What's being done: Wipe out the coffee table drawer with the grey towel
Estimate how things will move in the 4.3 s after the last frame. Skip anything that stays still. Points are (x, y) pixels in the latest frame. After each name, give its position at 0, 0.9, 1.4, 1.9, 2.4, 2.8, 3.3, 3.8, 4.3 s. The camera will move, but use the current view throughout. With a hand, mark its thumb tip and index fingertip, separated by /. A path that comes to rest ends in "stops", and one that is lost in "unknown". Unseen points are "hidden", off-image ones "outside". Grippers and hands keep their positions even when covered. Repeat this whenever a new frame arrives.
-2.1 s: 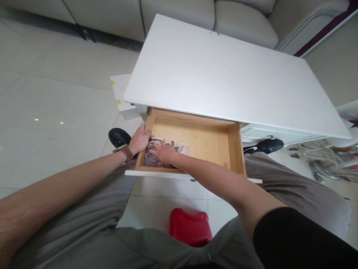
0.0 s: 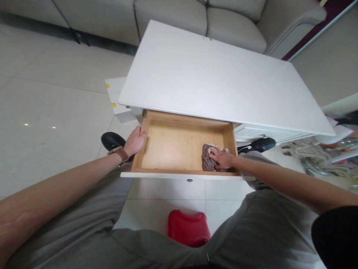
grey patterned towel: (214, 158) (163, 154) (159, 141) (170, 132) (212, 137) (214, 151) (209, 157) (186, 155) (157, 153)
right hand: (216, 168)/(209, 159) (160, 166)/(154, 155) (156, 151)/(149, 140) (167, 141)/(161, 131) (211, 146)/(207, 136) (214, 161)/(209, 151) (210, 168)/(204, 159) (184, 167)/(178, 156) (153, 164)/(146, 152)

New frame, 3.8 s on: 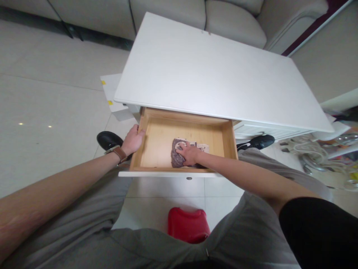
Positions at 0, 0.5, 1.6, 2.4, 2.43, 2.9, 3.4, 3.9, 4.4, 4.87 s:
grey patterned towel: (185, 153) (156, 151) (165, 130) (211, 134) (211, 134) (212, 131) (154, 121) (216, 131) (229, 140) (254, 146)
left hand: (144, 130)/(143, 131) (144, 130)/(143, 131) (144, 130)/(143, 131) (144, 130)/(143, 131) (144, 129)/(143, 131) (144, 130)/(144, 130) (144, 131)/(145, 130) (144, 129)/(145, 129) (164, 134)/(160, 129) (187, 179)/(191, 169)
right hand: (183, 165)/(177, 154) (152, 163)/(145, 151) (163, 140)/(155, 128) (210, 144)/(207, 132) (209, 144)/(207, 131) (219, 127)/(229, 124) (146, 130)/(147, 115) (214, 128)/(220, 118) (231, 141)/(225, 131) (258, 142)/(250, 131)

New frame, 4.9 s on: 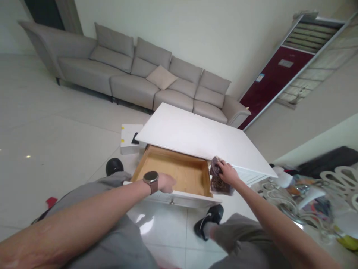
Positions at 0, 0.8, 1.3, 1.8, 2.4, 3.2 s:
grey patterned towel: (219, 177) (210, 186) (205, 185) (201, 167) (209, 187) (193, 193)
left hand: (170, 192)/(174, 188) (170, 196)/(175, 197) (170, 194)/(174, 196) (173, 197)/(174, 197) (171, 199)/(174, 199) (172, 195)/(171, 194)
right hand: (221, 173)/(215, 166) (213, 184)/(207, 184) (205, 190)/(200, 185) (202, 169)/(199, 169) (207, 184)/(201, 185) (183, 193)/(175, 190)

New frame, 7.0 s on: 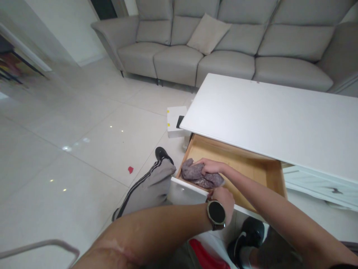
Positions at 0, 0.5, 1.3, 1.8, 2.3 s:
grey patterned towel: (200, 174) (202, 163) (195, 169) (202, 151) (245, 164)
right hand: (203, 172)/(192, 170) (203, 164)/(197, 160) (196, 176)/(187, 169) (203, 154)/(196, 151) (249, 169)/(242, 162)

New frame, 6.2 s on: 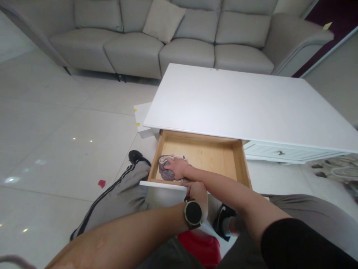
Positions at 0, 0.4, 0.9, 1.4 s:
grey patterned towel: (170, 167) (190, 156) (223, 158) (236, 153)
right hand: (174, 178)/(166, 169) (190, 163)/(185, 153) (225, 165)/(217, 155) (233, 156)/(227, 153)

